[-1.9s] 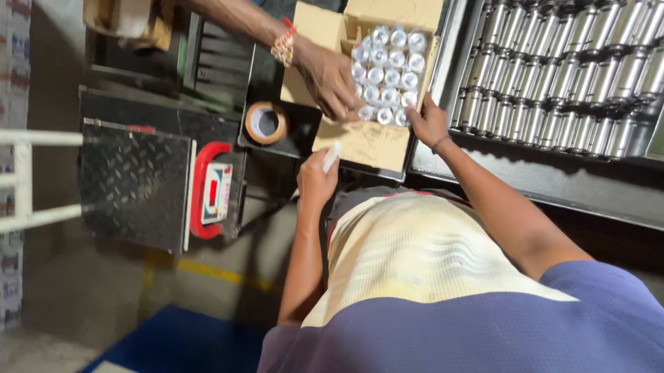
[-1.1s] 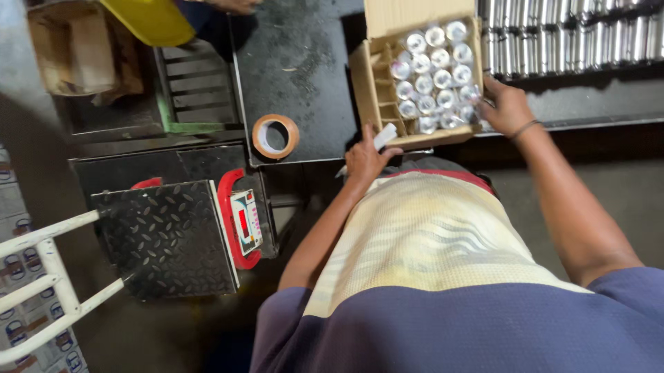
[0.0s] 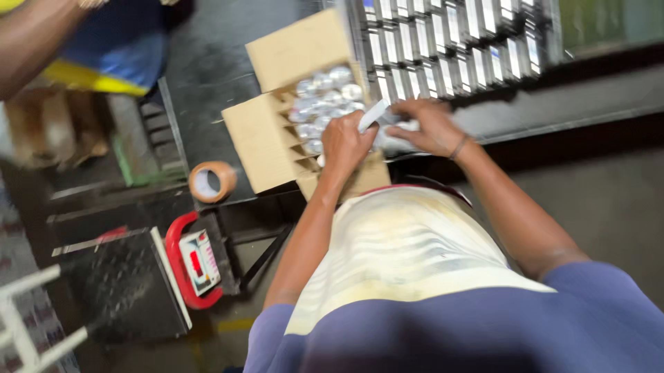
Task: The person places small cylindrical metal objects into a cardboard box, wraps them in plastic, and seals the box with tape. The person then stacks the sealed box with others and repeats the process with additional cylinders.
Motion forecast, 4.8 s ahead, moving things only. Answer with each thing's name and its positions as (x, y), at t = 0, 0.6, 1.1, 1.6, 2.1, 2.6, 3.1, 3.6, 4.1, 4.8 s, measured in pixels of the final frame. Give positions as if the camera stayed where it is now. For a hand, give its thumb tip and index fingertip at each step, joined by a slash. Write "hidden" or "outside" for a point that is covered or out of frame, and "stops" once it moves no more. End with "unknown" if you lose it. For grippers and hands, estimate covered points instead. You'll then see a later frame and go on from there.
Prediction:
bundle of plastic bags: (368, 117) (346, 121) (365, 113) (339, 137) (328, 165) (346, 140) (354, 120) (398, 128) (323, 166) (315, 174)
metal cylinder: hidden (466, 33) (431, 86) (395, 141) (365, 138) (358, 141) (350, 144) (341, 148) stops
metal cylinder: hidden hidden hidden hidden hidden hidden (565, 54) (385, 112) (352, 151) (324, 150)
clear plastic bag: (386, 126) (372, 111) (385, 106) (380, 138) (366, 138) hidden hidden hidden hidden hidden
clear plastic bag: hidden hidden hidden hidden hidden (386, 129) (377, 115) (352, 109) (350, 153) (327, 150)
left hand: (376, 123)/(373, 127) (353, 124)/(347, 123) (372, 119)/(365, 118) (354, 127)/(358, 121) (338, 160)/(325, 137) (361, 119)/(363, 118) (367, 117)/(361, 128) (388, 129)/(390, 122) (326, 150)/(326, 145) (312, 154)/(315, 147)
right hand: (397, 129)/(402, 112) (449, 30)/(468, 23) (446, 33)/(458, 46) (392, 126)/(379, 126) (351, 146)/(362, 127) (391, 105)/(395, 105) (520, 64)/(550, 48) (400, 126)/(399, 111) (355, 142)/(339, 150) (320, 146)/(319, 137)

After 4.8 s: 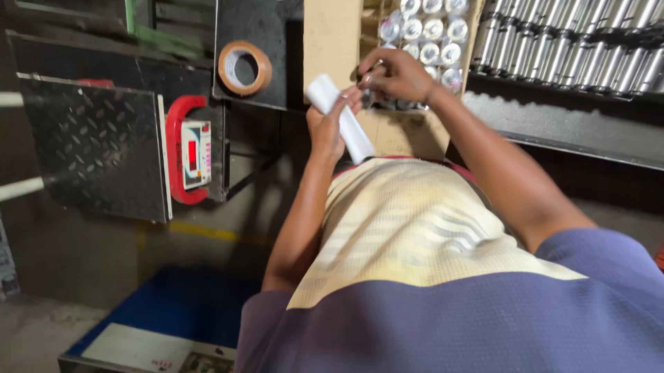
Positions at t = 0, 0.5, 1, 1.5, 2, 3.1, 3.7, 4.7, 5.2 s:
bundle of plastic bags: (340, 117) (418, 86) (417, 74) (371, 100) (346, 131) (419, 75) (391, 98) (395, 115) (409, 70)
metal cylinder: hidden hidden hidden (422, 94) (365, 75) (370, 81) stops
metal cylinder: hidden hidden hidden hidden hidden hidden (414, 84) (371, 62) (371, 62)
clear plastic bag: hidden (436, 94) (445, 67) (406, 94) (365, 75) hidden hidden hidden hidden
clear plastic bag: hidden hidden hidden hidden hidden (415, 42) (404, 87) (365, 60) hidden
clear plastic bag: hidden hidden hidden hidden hidden hidden hidden (403, 66) (419, 56)
left hand: (346, 94)/(351, 87) (425, 91)/(421, 81) (433, 74)/(424, 77) (381, 77)/(386, 74) (348, 106)/(354, 102) (434, 72)/(426, 73) (400, 82)/(407, 83) (391, 76)/(394, 72) (430, 74)/(416, 81)
right hand: (363, 88)/(364, 77) (443, 109)/(448, 84) (638, 13)/(631, 38) (417, 89)/(410, 78) (364, 85)/(363, 65) (601, 16)/(592, 35) (429, 85)/(422, 75) (422, 76)/(423, 75) (530, 54)/(566, 37)

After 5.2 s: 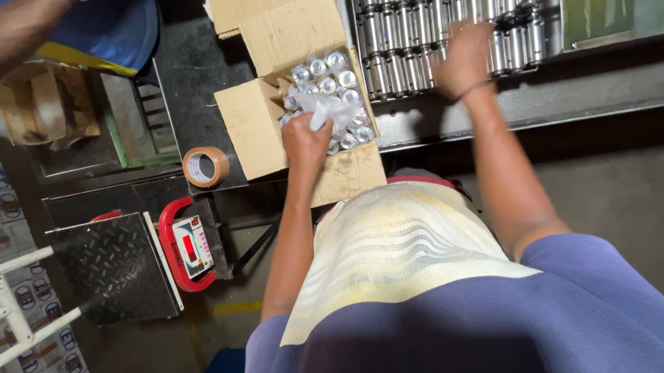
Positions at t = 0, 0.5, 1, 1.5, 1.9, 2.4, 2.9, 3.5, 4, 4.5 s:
bundle of plastic bags: (319, 117) (342, 118) (296, 184) (295, 159) (331, 113) (328, 125) (367, 133) (329, 141) (279, 180) (317, 154)
metal cylinder: hidden (360, 108) (290, 102) (288, 108) stops
metal cylinder: hidden hidden hidden hidden hidden (466, 7) (337, 121) (327, 118) (317, 94) (282, 90)
clear plastic bag: (322, 104) (333, 96) (289, 102) hidden hidden hidden hidden hidden hidden hidden
clear plastic bag: hidden hidden hidden hidden (367, 124) (360, 115) (308, 114) (315, 119) (301, 84) (289, 86)
left hand: (336, 114)/(331, 123) (351, 117)/(348, 116) (275, 151)/(284, 160) (293, 143)/(293, 131) (345, 113)/(345, 116) (339, 120)/(331, 128) (358, 126)/(357, 115) (332, 154)/(330, 147) (277, 150)/(287, 160) (313, 137)/(316, 126)
right hand: (429, 60)/(451, 34) (375, 114)/(370, 106) (285, 113)/(282, 104) (287, 130)/(288, 117) (378, 119)/(378, 110) (452, 27)/(475, 23) (369, 124)/(364, 105) (335, 108)/(330, 96) (315, 99)/(318, 84) (324, 139)/(328, 127)

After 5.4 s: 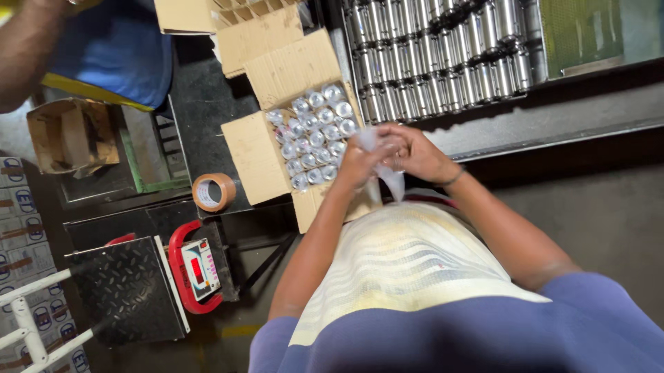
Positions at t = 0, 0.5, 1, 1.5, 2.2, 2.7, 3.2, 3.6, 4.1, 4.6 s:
bundle of plastic bags: (380, 161) (337, 141) (309, 186) (289, 204) (305, 181) hidden hidden hidden hidden hidden
metal cylinder: hidden (423, 68) (330, 171) (299, 109) stops
metal cylinder: hidden hidden hidden hidden hidden hidden (483, 31) (360, 125) outside outside
clear plastic bag: (382, 155) (355, 136) (339, 178) (308, 110) (300, 106) hidden hidden hidden hidden hidden
clear plastic bag: hidden hidden hidden hidden hidden (333, 137) (352, 137) (338, 135) outside outside
left hand: (382, 142)/(382, 146) (347, 137)/(345, 146) (302, 160)/(309, 160) (285, 179)/(291, 186) (295, 162)/(299, 155) (345, 143)/(342, 156) (341, 140)/(334, 154) (360, 133)/(362, 130) (309, 144)/(296, 135) (309, 144)/(298, 139)
right hand: (386, 152)/(383, 128) (445, 72)/(443, 84) (338, 175)/(334, 153) (287, 113)/(298, 99) (298, 119)/(310, 115) (360, 156)/(357, 135) (465, 47)/(488, 50) (372, 129)/(371, 118) outside outside

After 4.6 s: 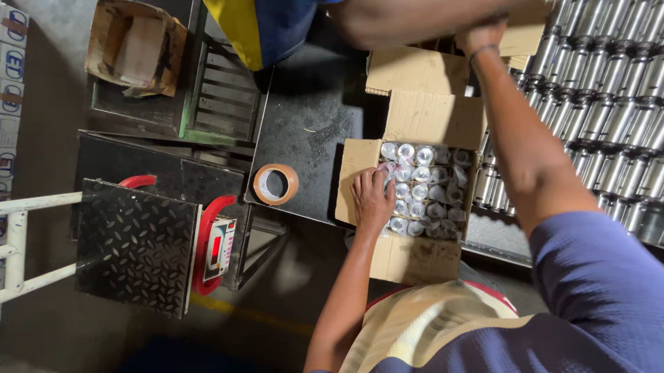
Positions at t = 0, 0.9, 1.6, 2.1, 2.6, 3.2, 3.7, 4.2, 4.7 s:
cardboard box with dividers: (425, 192) (425, 192) (425, 192) (419, 191) (419, 197) (391, 223) (388, 229) (398, 237) (398, 239)
brown tape roll: (275, 183) (275, 183) (275, 183) (275, 183) (275, 183) (275, 183) (275, 183) (275, 183) (370, 200)
metal cylinder: (484, 35) (487, 20) (461, 14) hidden hidden hidden hidden hidden hidden
clear plastic bag: (475, 25) (474, 4) (454, 14) hidden hidden hidden hidden hidden hidden
left hand: (393, 183)/(385, 173) (393, 181)/(387, 173) (393, 178)/(386, 167) (365, 250)/(378, 238) (371, 232)/(376, 225) (352, 207)/(316, 158) (380, 209)/(391, 194) (392, 242)/(394, 222) (400, 243)/(399, 220)
right hand: (460, 2)/(464, 7) outside outside (497, 257)/(459, 238) (475, 252)/(446, 234) (402, 221)/(421, 196) (419, 250)/(457, 232) (363, 220)/(365, 206) (376, 217)/(374, 204)

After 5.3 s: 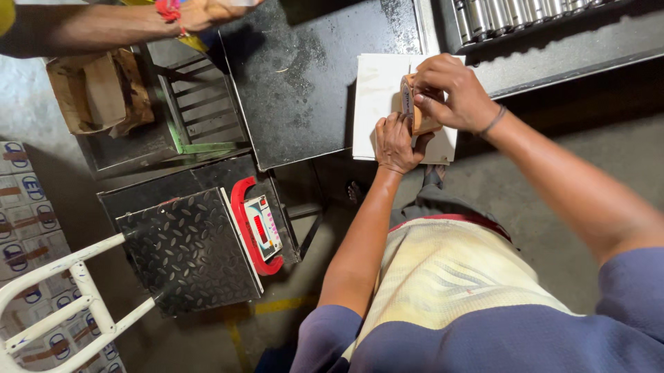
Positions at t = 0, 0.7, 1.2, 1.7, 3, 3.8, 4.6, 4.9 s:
cardboard box with dividers: (407, 109) (408, 115) (410, 109) (413, 104) (401, 115) (198, 235) (291, 237) (481, 283)
brown tape roll: (420, 104) (405, 117) (395, 173) (408, 175) (307, 124) (307, 124) hidden hidden
left hand: (436, 130)/(417, 110) (432, 129)/(397, 112) (420, 153)/(403, 160) (416, 177)/(405, 178) (375, 179)/(392, 178) (253, 269)/(251, 270) (328, 276)/(314, 262) (523, 283)/(492, 278)
right hand: (421, 95)/(424, 83) (373, 57)/(382, 50) unknown

